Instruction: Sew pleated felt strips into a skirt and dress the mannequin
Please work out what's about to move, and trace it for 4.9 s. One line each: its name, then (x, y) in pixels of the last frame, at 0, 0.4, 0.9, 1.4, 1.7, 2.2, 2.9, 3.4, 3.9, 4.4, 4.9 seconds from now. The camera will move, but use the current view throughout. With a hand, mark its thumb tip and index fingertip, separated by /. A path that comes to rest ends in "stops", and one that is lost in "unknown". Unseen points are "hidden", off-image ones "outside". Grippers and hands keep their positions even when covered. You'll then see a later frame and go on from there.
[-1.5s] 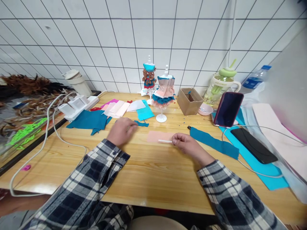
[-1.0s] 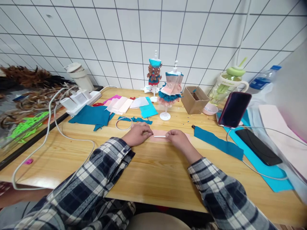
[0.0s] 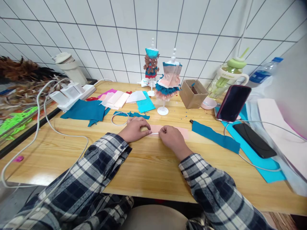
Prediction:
white tape piece: (154, 134) (155, 134) (156, 132) (153, 136) (153, 138) (152, 139) (148, 140) stops
left hand: (152, 132)/(150, 130) (151, 133)/(149, 130) (151, 133)/(150, 129) (151, 132)/(151, 128) (154, 136)/(154, 135) (151, 144)/(154, 136) (148, 137)/(148, 135) (148, 142)/(146, 137) (148, 143)/(147, 137) (146, 143)/(147, 137) (150, 135)/(148, 135)
right hand: (161, 132)/(161, 135) (163, 132)/(162, 135) (160, 134)/(163, 131) (163, 133)/(162, 135) (159, 135)/(159, 137) (158, 140)/(157, 139) (157, 138)/(157, 140) (158, 138)/(158, 140) (156, 140)/(158, 140) (161, 138)/(164, 137) (166, 137)/(169, 137)

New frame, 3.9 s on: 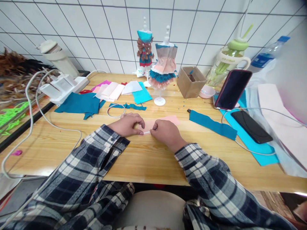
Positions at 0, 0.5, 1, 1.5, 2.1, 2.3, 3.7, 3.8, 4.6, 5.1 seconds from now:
pink felt strip: (152, 125) (154, 126) (158, 125) (164, 123) (173, 122) stops
thin white tape roll: (116, 111) (116, 111) (116, 111) (116, 111) (116, 111) (119, 109) (161, 113) (161, 113) (155, 115) (155, 114)
white tape piece: (147, 132) (148, 133) (146, 132) (152, 128) (150, 127) (149, 125) stops
left hand: (144, 134)/(143, 128) (142, 134)/(143, 128) (145, 125)/(144, 125) (148, 128)/(155, 125) (149, 128)/(153, 125) (130, 110)/(131, 108) (163, 126)/(166, 123) (163, 126)/(166, 123) (162, 125)/(162, 124) (162, 125)/(163, 123)
right hand: (153, 130)/(155, 131) (157, 128)/(161, 128) (162, 127)/(166, 127) (165, 127)/(169, 129) (174, 126)/(179, 129) (174, 122)/(179, 126) (168, 120)/(167, 114) (169, 120)/(167, 114) (167, 123)/(165, 118) (166, 124)/(164, 121)

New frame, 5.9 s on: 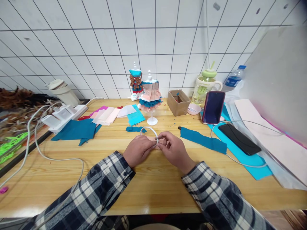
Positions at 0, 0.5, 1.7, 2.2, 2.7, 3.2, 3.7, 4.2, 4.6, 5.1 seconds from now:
thin white tape roll: (149, 135) (146, 134) (118, 127) (123, 130) stops
white tape piece: hidden hidden (156, 134) (156, 144) (154, 144) (153, 147) (152, 149) (153, 150) (153, 146) (153, 143)
left hand: (154, 146)/(156, 146) (152, 143)/(153, 142) (119, 125)/(119, 125) (148, 146)/(150, 147) (147, 145)/(148, 146) (146, 146)/(147, 146) (146, 146)/(150, 148) (146, 147)/(149, 147) (146, 147)/(148, 148) (146, 149)/(142, 148)
right hand: (159, 144)/(158, 141) (159, 142)/(156, 133) (165, 138)/(164, 138) (162, 144)/(162, 146) (160, 139)/(160, 143) (159, 142)/(160, 147) (160, 143)/(161, 147) (160, 143)/(161, 147) (159, 141)/(161, 147) (158, 141)/(160, 145)

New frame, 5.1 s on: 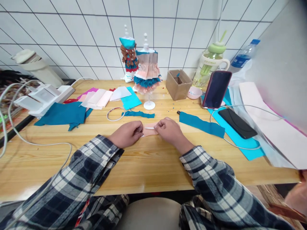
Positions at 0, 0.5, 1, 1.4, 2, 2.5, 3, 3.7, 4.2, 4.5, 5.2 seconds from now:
pink felt strip: (150, 130) (150, 130) (150, 130) (150, 130) (150, 130) (150, 130) (150, 130) (150, 130) (155, 124) (149, 128) (146, 128)
thin white tape roll: (116, 114) (116, 114) (116, 114) (116, 114) (116, 114) (116, 114) (116, 114) (116, 114) (116, 114) (116, 113) (133, 120)
white tape piece: (150, 128) (149, 132) (149, 133) (149, 134) (151, 134) (153, 133) (156, 133) (153, 132) (151, 132) (152, 132) (147, 134)
left hand: (142, 134)/(138, 133) (142, 135)/(141, 134) (141, 134)/(141, 135) (145, 131)/(143, 132) (148, 133)/(147, 133) (149, 133)/(151, 135) (149, 133)/(151, 135) (145, 134)/(156, 133) (144, 132)/(154, 129) (120, 117)/(123, 114) unknown
right hand: (155, 126)/(157, 130) (156, 127)/(156, 131) (156, 128)/(156, 131) (156, 129)/(157, 132) (156, 130)/(158, 132) (158, 130)/(159, 133) (161, 128)/(160, 131) (164, 132)/(156, 133) (165, 130)/(157, 132) (164, 128)/(158, 130) (158, 130)/(152, 126)

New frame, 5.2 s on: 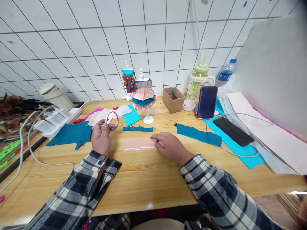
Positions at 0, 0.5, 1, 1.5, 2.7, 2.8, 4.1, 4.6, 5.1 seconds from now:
thin white tape roll: (134, 136) (150, 142) (144, 139) (142, 138) (109, 123) (113, 129) stops
white tape piece: hidden hidden hidden hidden (170, 124) (165, 136) (159, 147) stops
right hand: (157, 143)/(151, 139) (156, 137)/(151, 131) (151, 144)/(150, 136) (154, 143)/(153, 143) (174, 126)/(173, 127) (170, 134)/(170, 137) (165, 144)/(165, 149) (165, 144)/(166, 147) (164, 144)/(166, 145)

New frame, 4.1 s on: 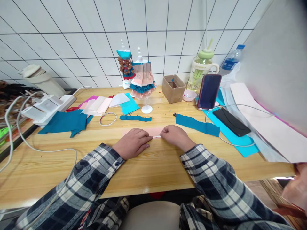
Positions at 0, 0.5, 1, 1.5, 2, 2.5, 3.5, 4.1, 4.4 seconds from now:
pink felt strip: (152, 132) (152, 132) (152, 132) (152, 132) (152, 132) (152, 132) (152, 135) (150, 138) (148, 135)
white tape piece: (157, 137) (158, 136) (157, 137) (158, 136) (158, 137) (158, 137) (161, 139) (160, 133) (158, 128)
left hand: (149, 145)/(153, 139) (151, 147)/(157, 138) (151, 146)/(156, 139) (152, 145)/(157, 140) (151, 147)/(156, 140) (151, 150)/(155, 139) (150, 149)/(150, 120) (154, 144)/(152, 145) (153, 142)/(150, 143)
right hand: (163, 134)/(163, 138) (163, 133)/(164, 137) (162, 134)/(164, 135) (163, 133)/(164, 138) (161, 132)/(167, 126) (160, 132)/(162, 127) (160, 133)/(156, 117) (162, 123)/(162, 111) (158, 128)/(158, 115)

